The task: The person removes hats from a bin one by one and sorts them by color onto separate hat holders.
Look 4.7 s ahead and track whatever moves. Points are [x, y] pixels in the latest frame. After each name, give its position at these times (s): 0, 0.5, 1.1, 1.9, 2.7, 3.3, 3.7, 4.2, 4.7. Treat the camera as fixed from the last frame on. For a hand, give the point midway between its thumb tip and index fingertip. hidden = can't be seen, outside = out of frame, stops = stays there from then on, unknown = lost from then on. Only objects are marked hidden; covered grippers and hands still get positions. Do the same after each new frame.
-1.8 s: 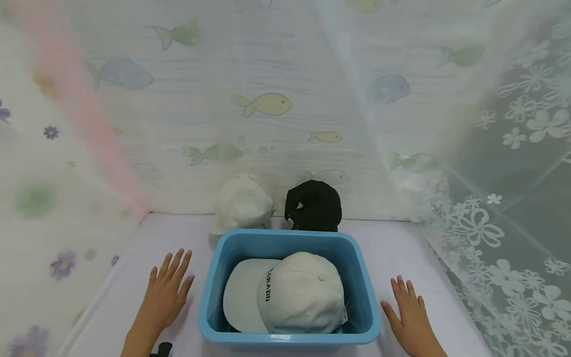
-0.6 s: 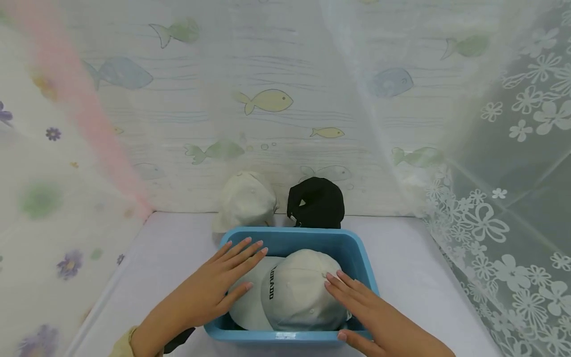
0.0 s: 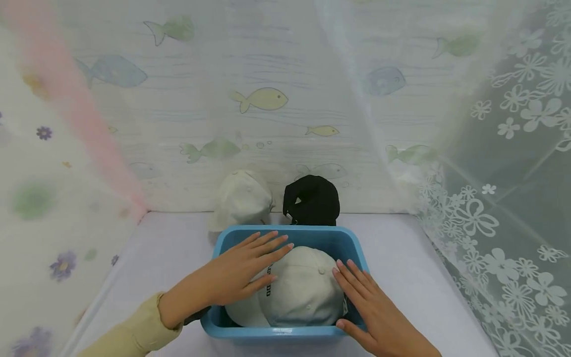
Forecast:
white baseball cap with thin black lettering: [294, 288] [294, 288] [294, 288] [296, 291] [293, 290] [298, 291] [298, 286] [293, 278] [288, 277]
left hand: [283, 263] [304, 264] [316, 270] [318, 274] [310, 275] [310, 263] [303, 253] [290, 244] [278, 238]
right hand: [333, 294] [339, 295] [345, 295] [344, 295] [342, 292] [349, 294] stops

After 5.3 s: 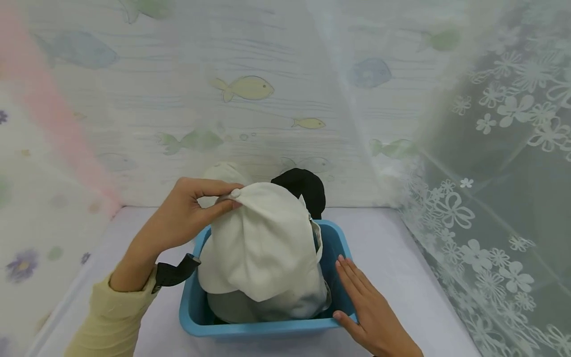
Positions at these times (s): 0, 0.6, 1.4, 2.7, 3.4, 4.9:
white baseball cap with thin black lettering: [259, 243] [227, 221] [217, 174] [227, 190] [227, 191] [225, 194]
left hand: [240, 200] [216, 174] [203, 129] [223, 159] [223, 168] [164, 207]
right hand: [330, 285] [329, 284] [332, 286] [332, 285] [332, 284] [280, 220]

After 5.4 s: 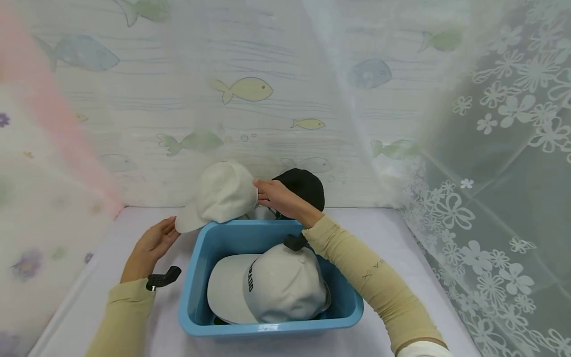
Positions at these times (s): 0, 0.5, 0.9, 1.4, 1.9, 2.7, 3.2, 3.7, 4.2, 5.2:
right hand: [252, 182] [247, 196] [243, 193] [238, 175] [241, 179] [243, 182] [249, 181] [246, 183] [245, 189] [293, 221]

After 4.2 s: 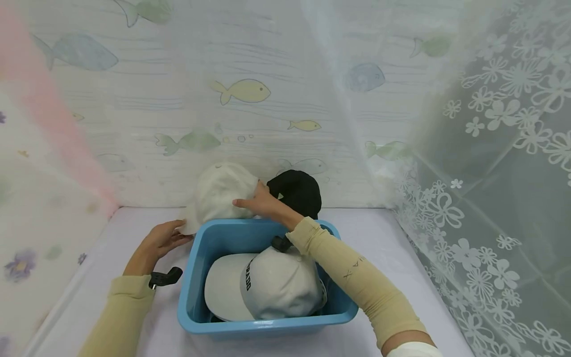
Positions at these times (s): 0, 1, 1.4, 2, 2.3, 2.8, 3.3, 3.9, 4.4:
left hand: [183, 220] [222, 190] [272, 207] [305, 243] [305, 255] [306, 264] [301, 265] [299, 263] [298, 260]
right hand: [243, 189] [291, 220] [312, 268] [329, 287] [331, 290] [331, 286] stops

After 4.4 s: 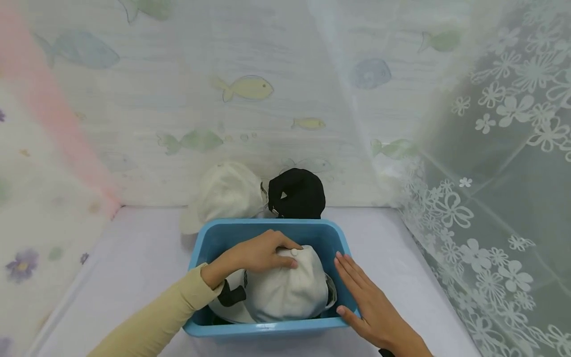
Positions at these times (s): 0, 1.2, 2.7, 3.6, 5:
white baseball cap with bold black lettering: [278, 284] [274, 272] [232, 183] [232, 179] [228, 193]
left hand: [300, 258] [288, 239] [228, 141] [231, 144] [224, 170]

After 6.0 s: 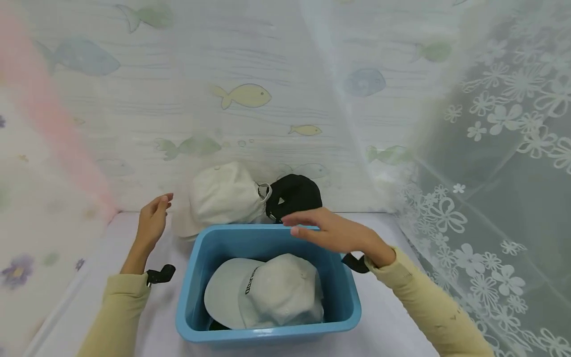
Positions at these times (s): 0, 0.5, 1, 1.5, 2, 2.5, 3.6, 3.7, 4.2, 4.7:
left hand: [166, 194] [163, 216] [169, 221] [168, 220] [174, 217] [173, 215] [173, 213] [173, 213] [173, 216] [177, 219]
right hand: [285, 226] [264, 173] [248, 188] [249, 190] [244, 187] [243, 188] [239, 196] [238, 198] [240, 195] [241, 193]

